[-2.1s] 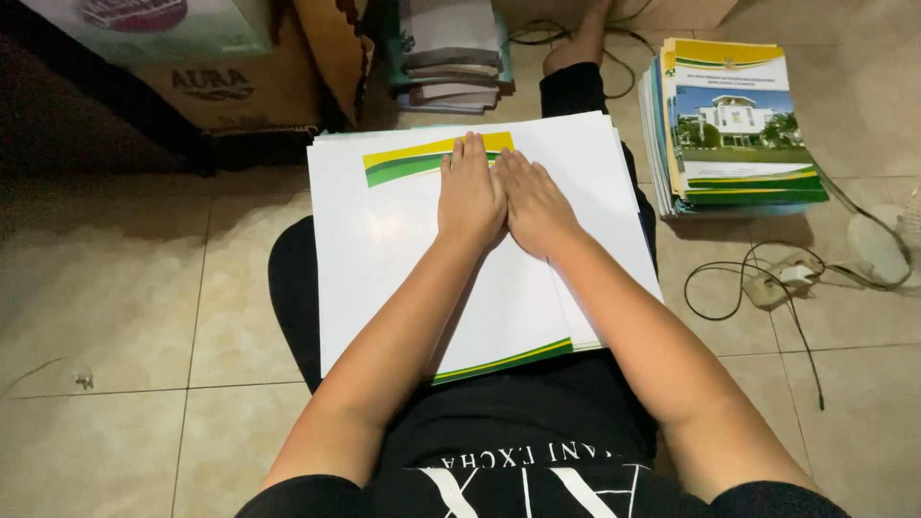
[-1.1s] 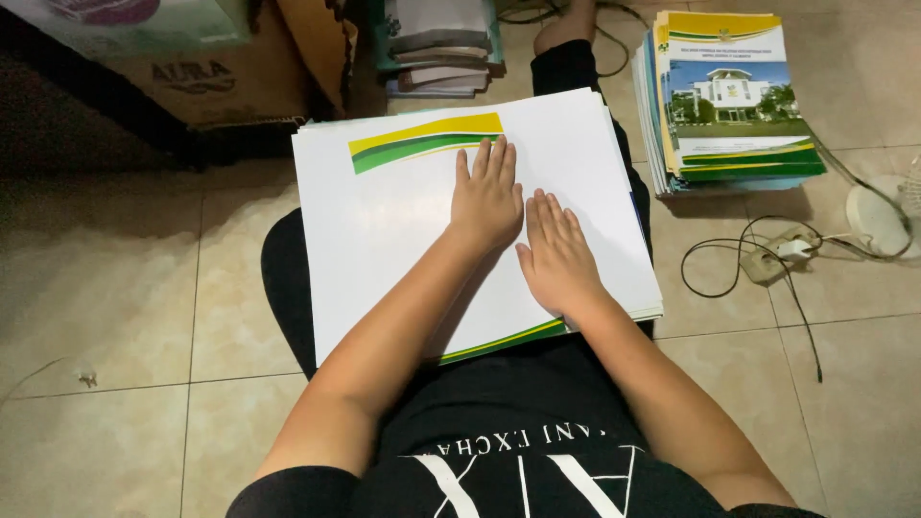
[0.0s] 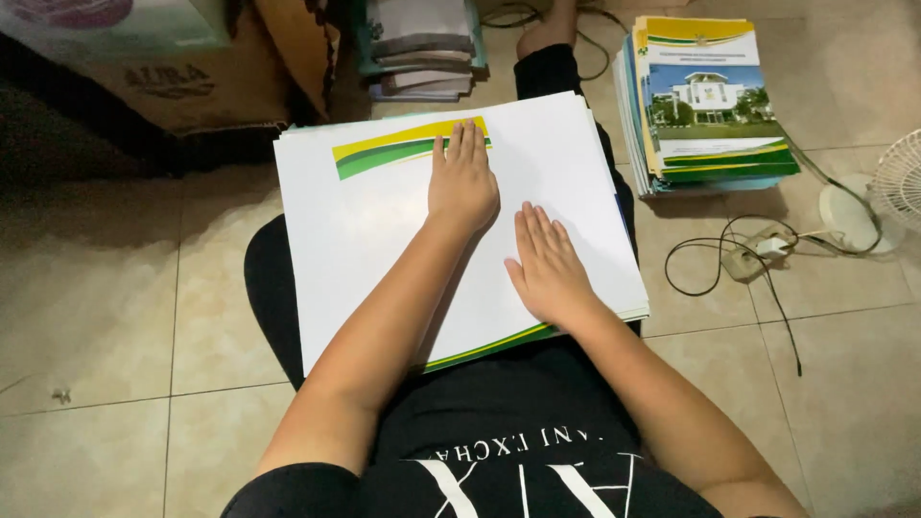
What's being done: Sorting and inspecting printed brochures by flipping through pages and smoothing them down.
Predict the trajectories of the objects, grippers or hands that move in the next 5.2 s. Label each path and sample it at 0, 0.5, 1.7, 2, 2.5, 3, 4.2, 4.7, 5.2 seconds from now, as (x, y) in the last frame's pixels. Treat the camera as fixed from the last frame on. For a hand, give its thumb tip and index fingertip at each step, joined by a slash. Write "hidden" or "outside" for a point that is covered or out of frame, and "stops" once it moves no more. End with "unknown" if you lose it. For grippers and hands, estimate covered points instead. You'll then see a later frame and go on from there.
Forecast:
left hand: (481, 168)/(477, 130) (480, 172)/(477, 138) (479, 165)/(475, 135) (477, 163)/(474, 135) (473, 170)/(472, 137) (482, 164)/(473, 136) (478, 164)/(474, 133) (472, 165)/(471, 132) (499, 164)/(489, 131)
right hand: (508, 259)/(520, 215) (504, 242)/(508, 203) (492, 179)/(485, 137) (490, 174)/(487, 135) (495, 193)/(492, 151) (495, 203)/(494, 164) (494, 227)/(496, 188) (503, 234)/(510, 196) (523, 286)/(534, 242)

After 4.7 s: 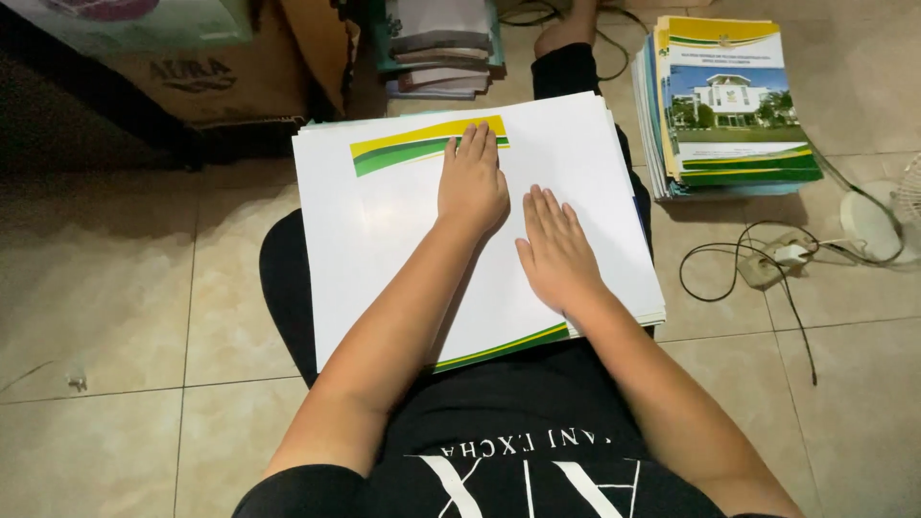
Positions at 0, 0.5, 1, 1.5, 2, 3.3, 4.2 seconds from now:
left hand: (491, 167)/(491, 133) (518, 166)/(508, 133) (485, 165)/(479, 130) (482, 168)/(478, 134) (492, 170)/(476, 135) (507, 167)/(505, 135) (487, 157)/(486, 127)
right hand: (520, 236)/(527, 199) (538, 289)/(550, 245) (519, 198)/(520, 156) (513, 207)/(520, 172) (498, 169)/(506, 137) (534, 301)/(534, 257) (503, 201)/(504, 162)

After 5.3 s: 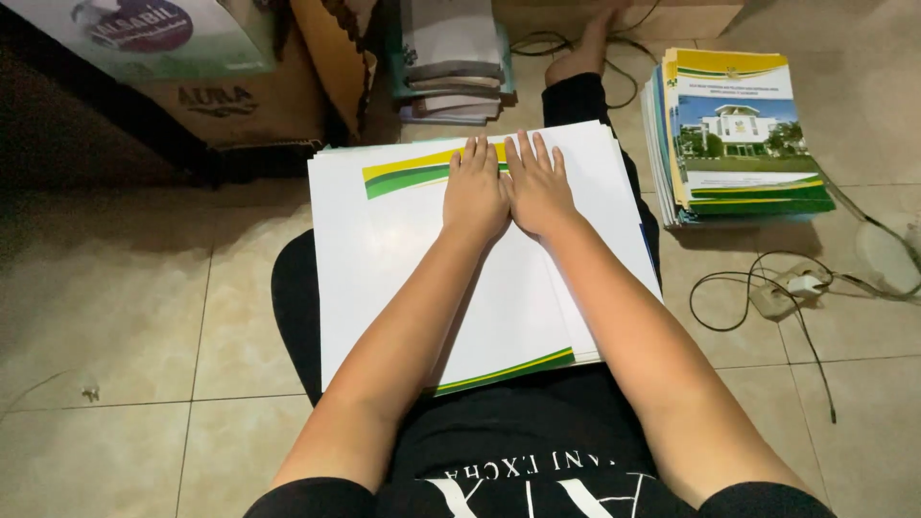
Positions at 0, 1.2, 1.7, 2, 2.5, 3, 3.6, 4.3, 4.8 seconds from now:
white brochure with green and yellow bands: (463, 268) (463, 270) (461, 271) (461, 271) (461, 268) (457, 265) (466, 264) (690, 131) (627, 179)
left hand: (492, 176)/(489, 141) (489, 178)/(489, 148) (488, 178)/(491, 148) (496, 179)/(490, 148) (503, 177)/(500, 149) (505, 177)/(500, 146) (489, 164)/(493, 137) (561, 226)/(575, 210) (553, 252)/(554, 255)
right hand: (501, 181)/(505, 147) (516, 255)/(521, 215) (510, 203)/(515, 167) (505, 187)/(514, 154) (536, 310)/(547, 267) (515, 223)/(518, 186) (561, 281)/(552, 277) (678, 259)/(716, 304) (710, 296)/(714, 302)

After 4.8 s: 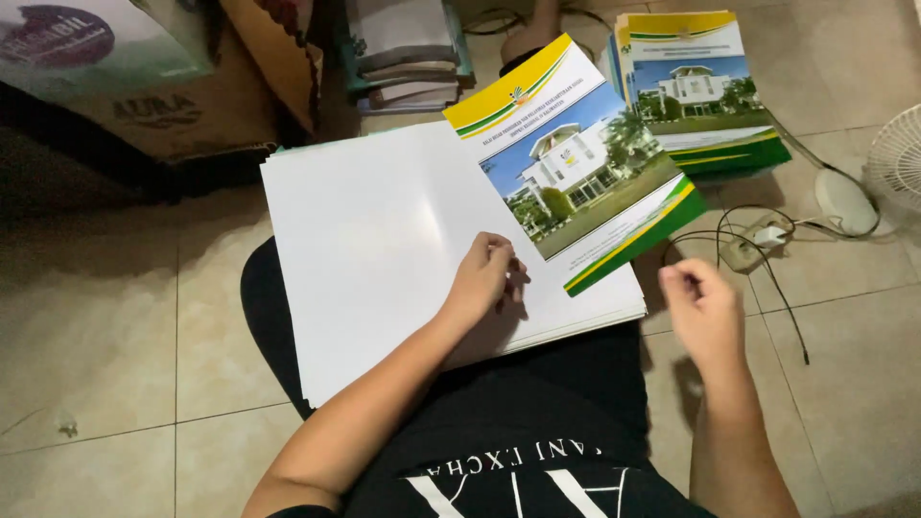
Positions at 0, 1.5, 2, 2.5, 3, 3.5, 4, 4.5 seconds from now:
white brochure with green and yellow bands: (573, 163) (708, 89) (695, 96) stops
white brochure with green and yellow bands: (439, 252) (439, 252) (439, 252) (439, 252) (437, 249) (443, 248) (439, 249) (462, 239)
left hand: (506, 245)/(510, 247) (615, 383)/(650, 389) unknown
right hand: (667, 273)/(672, 278) (743, 149)/(741, 153) (682, 209)/(681, 204) (612, 258)/(616, 248) (599, 263)/(626, 252) (599, 273)/(626, 257) (599, 275)/(625, 250) (656, 260)/(650, 255)

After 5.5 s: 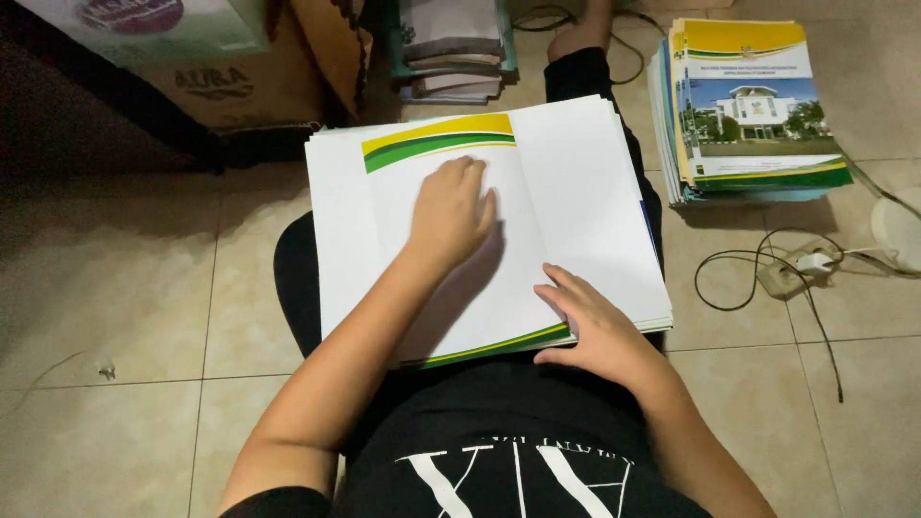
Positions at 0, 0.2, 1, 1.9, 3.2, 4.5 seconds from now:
left hand: (484, 191)/(475, 162) (510, 167)/(505, 136) (496, 162)/(486, 125) (493, 164)/(483, 127) (488, 158)/(481, 125) (482, 159)/(484, 126)
right hand: (533, 359)/(538, 286) (539, 317)/(538, 273) (532, 184)/(518, 154) (530, 181)/(514, 151) (495, 157)/(497, 123) (505, 207)/(516, 171)

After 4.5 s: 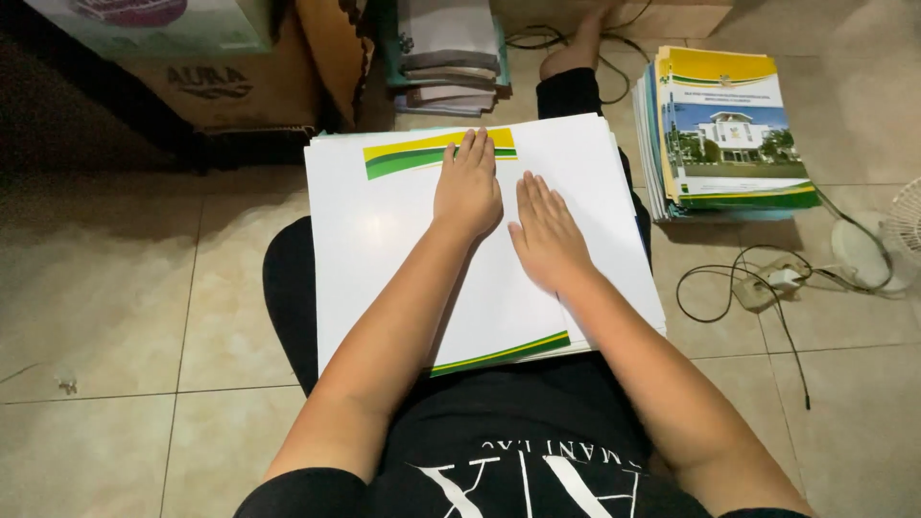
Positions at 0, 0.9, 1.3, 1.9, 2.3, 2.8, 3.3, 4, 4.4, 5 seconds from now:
left hand: (488, 171)/(490, 140) (492, 170)/(496, 140) (519, 166)/(507, 137) (496, 164)/(495, 135) (494, 168)/(495, 139) stops
right hand: (512, 219)/(521, 184) (510, 195)/(520, 159) (529, 310)/(544, 267) (504, 161)/(505, 125) (516, 225)/(519, 188) (501, 168)/(499, 133) (523, 256)/(523, 216) (520, 244)/(524, 206) (516, 229)/(525, 192) (512, 207)/(518, 171)

